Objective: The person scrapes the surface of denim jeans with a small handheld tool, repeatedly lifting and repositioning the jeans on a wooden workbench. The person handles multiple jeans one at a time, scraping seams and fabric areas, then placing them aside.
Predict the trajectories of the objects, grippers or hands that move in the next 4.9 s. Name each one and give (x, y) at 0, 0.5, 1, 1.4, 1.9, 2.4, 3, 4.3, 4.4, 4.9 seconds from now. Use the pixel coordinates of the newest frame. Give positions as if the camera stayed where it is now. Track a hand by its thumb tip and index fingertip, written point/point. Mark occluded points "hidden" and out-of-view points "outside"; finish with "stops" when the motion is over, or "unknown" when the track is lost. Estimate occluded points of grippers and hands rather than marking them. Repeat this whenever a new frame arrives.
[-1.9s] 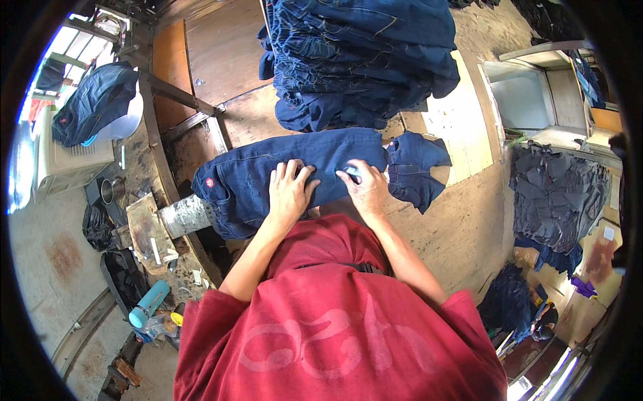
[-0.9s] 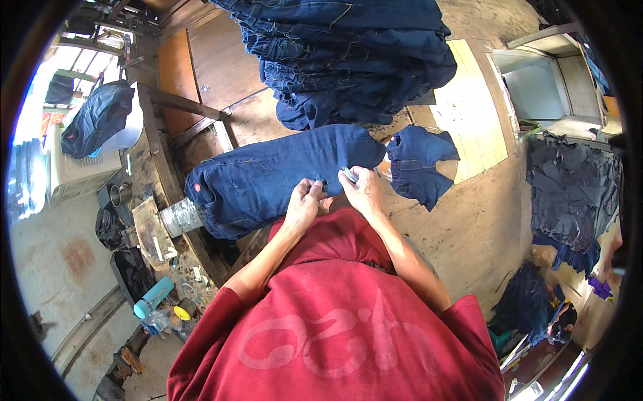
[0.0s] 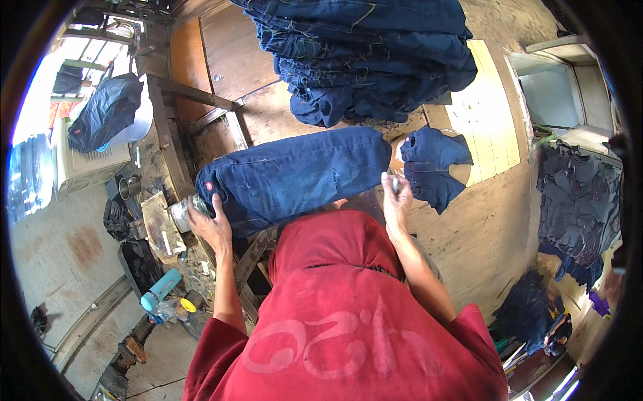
blue denim jeans: (293, 175) (331, 164) (388, 148) (339, 151) (308, 177) (278, 180) (286, 167) (293, 172) stops
small silver scraping tool: (395, 183) (429, 152) (430, 199) (340, 194) (306, 232) (296, 194) (270, 173) (278, 187) stops
left hand: (215, 195)/(197, 190) (291, 214)/(255, 206) (390, 160)/(372, 158) (295, 153)/(289, 161) (268, 232)/(271, 222) (264, 149)/(249, 125) (296, 129)/(278, 139) stops
right hand: (383, 174)/(385, 183) (425, 140)/(428, 157) (416, 182)/(422, 187) (343, 194)/(345, 188) (289, 242)/(302, 229) (292, 195)/(294, 185) (270, 173)/(270, 168) (278, 188)/(275, 186) (280, 187)/(278, 188) (279, 187)/(279, 191)

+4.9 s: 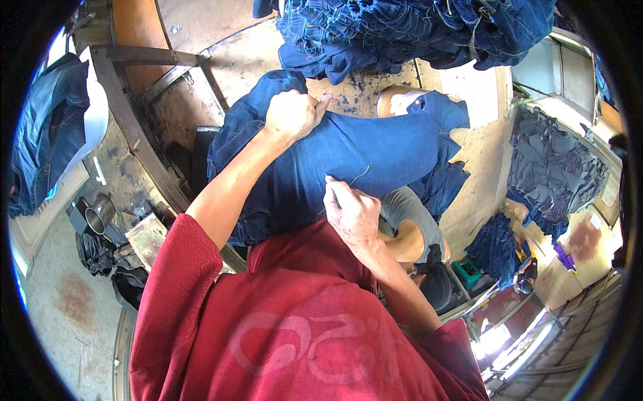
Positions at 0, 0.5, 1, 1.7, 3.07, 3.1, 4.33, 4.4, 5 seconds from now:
blue denim jeans: (330, 158) (323, 152) (315, 138) (309, 132) (310, 130) (310, 129) (297, 134) (290, 134) (434, 126)
small silver scraping tool: (333, 189) (354, 177) (359, 180) (366, 189) (370, 192) (373, 193) (435, 152) (449, 159) (521, 202)
left hand: (330, 100)/(306, 113) (312, 162)/(298, 153) (302, 203)/(297, 199) (324, 209)/(328, 209) (329, 211)/(328, 196) (327, 217)/(323, 191) (197, 160)/(192, 166) (196, 152)/(198, 151) (496, 141)/(486, 114)
right hand: (329, 186)/(332, 192) (340, 178)/(355, 170) (349, 173)/(357, 172) (349, 194)/(353, 184) (357, 196)/(362, 188) (362, 196)/(367, 191) (432, 144)/(421, 146) (426, 140)/(415, 142) (527, 185)/(525, 179)

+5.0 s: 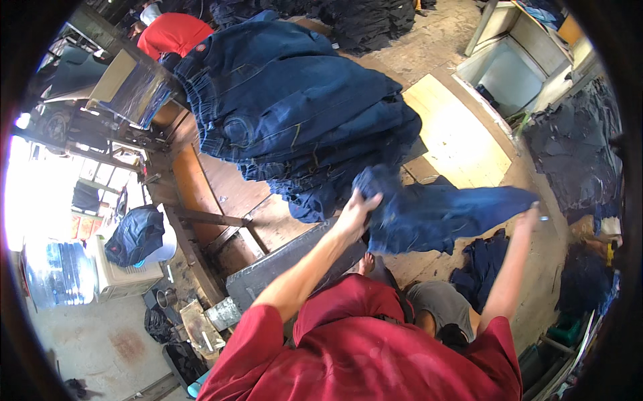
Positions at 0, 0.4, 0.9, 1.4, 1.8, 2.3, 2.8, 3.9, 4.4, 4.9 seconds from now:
blue denim jeans: (427, 216) (305, 17) (266, 95) (272, 99) stops
blue denim jeans: (429, 214) (429, 214) (429, 214) (432, 209) (431, 193) (299, 264) (303, 265) (312, 260) (300, 261) (291, 275)
small silver scraping tool: (542, 218) (558, 137) (407, 221) (446, 221) (423, 224) (368, 278) (394, 239) (357, 220) (313, 242) (418, 195)
left hand: (379, 194)/(375, 180) (214, 6)/(215, 1) (190, 87)/(183, 66) (257, 82)/(246, 68) (418, 185)/(423, 198) (228, 270)/(240, 261) (270, 271)/(260, 265) (381, 263)/(378, 241) (379, 266)/(379, 247) (264, 292)/(240, 273)
right hand: (536, 196)/(531, 193) (559, 120)/(547, 115) (398, 232)/(413, 222) (439, 221)/(443, 218) (412, 230)/(425, 211) (352, 277)/(353, 274) (407, 213)/(395, 222) (324, 214)/(335, 223) (299, 242)/(301, 245) (407, 202)/(415, 208)

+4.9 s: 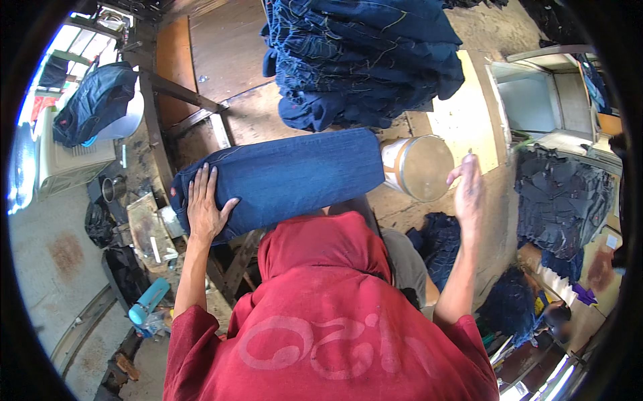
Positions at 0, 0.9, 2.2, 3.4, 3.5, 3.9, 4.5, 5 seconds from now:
blue denim jeans: (281, 182) (287, 189) (295, 186) (299, 188) (298, 186) (285, 179) stops
small silver scraping tool: (469, 155) (305, 162) (312, 172) (318, 176) (327, 167) (316, 177) (349, 190) (349, 195)
left hand: (241, 196)/(217, 166) (336, 124)/(315, 131) (337, 123)/(316, 132) (337, 120)/(317, 129) (334, 120)/(315, 126) (290, 190)/(290, 182) (332, 191)/(328, 189) (322, 194)/(322, 197)
right hand: (459, 156)/(457, 164) (305, 162)/(307, 156) (312, 169)/(312, 171) (317, 170)/(321, 175) (326, 167)/(328, 164) (317, 177)/(324, 172) (340, 185)/(344, 185) (335, 193)/(339, 194)

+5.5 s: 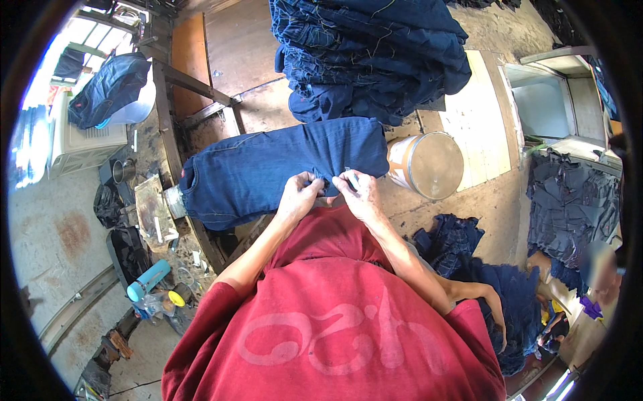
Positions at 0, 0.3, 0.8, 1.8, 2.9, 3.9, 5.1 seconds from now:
blue denim jeans: (285, 168) (285, 168) (285, 169) (286, 169) (320, 157) (287, 160) (281, 159)
small silver scraping tool: (352, 181) (349, 184) (351, 178) (336, 187) (441, 142) (335, 164) (272, 161)
left hand: (319, 181)/(322, 183) (321, 183)/(323, 187) (312, 202)/(317, 170) (305, 212)/(316, 167) (245, 179)/(207, 163) (244, 176)/(237, 155) (275, 148)/(266, 144)
right hand: (334, 178)/(338, 182) (334, 179)/(338, 182) (350, 180)/(353, 180) (335, 185)/(346, 189) (425, 129)/(429, 136) (330, 165)/(336, 161) (271, 160)/(272, 156)

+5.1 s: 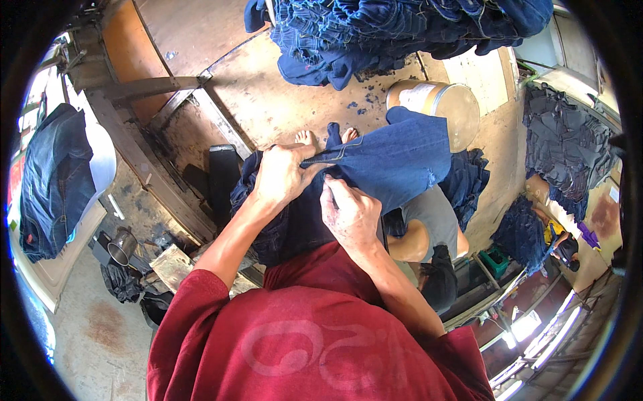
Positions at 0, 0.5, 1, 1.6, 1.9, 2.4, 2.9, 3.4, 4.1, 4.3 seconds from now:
small silver scraping tool: (331, 190) (332, 196) (336, 191) (338, 191) (338, 188) (338, 205) (341, 198) (342, 204) (337, 200) (366, 197)
left hand: (324, 167)/(308, 162) (322, 167)/(310, 160) (323, 166)/(311, 160) (325, 165)/(312, 159) (321, 164)/(313, 155) (324, 160)/(313, 153) (327, 156)/(313, 154) (324, 157)/(312, 155) (326, 156)/(312, 151) (301, 190)/(252, 166)
right hand: (329, 189)/(329, 184) (329, 192)/(330, 188) (331, 187)/(333, 187) (333, 185)/(334, 184) (335, 186)/(337, 183) (335, 199)/(335, 194) (338, 195)/(340, 193) (339, 196)/(340, 193) (339, 196)/(339, 194) (365, 197)/(369, 183)

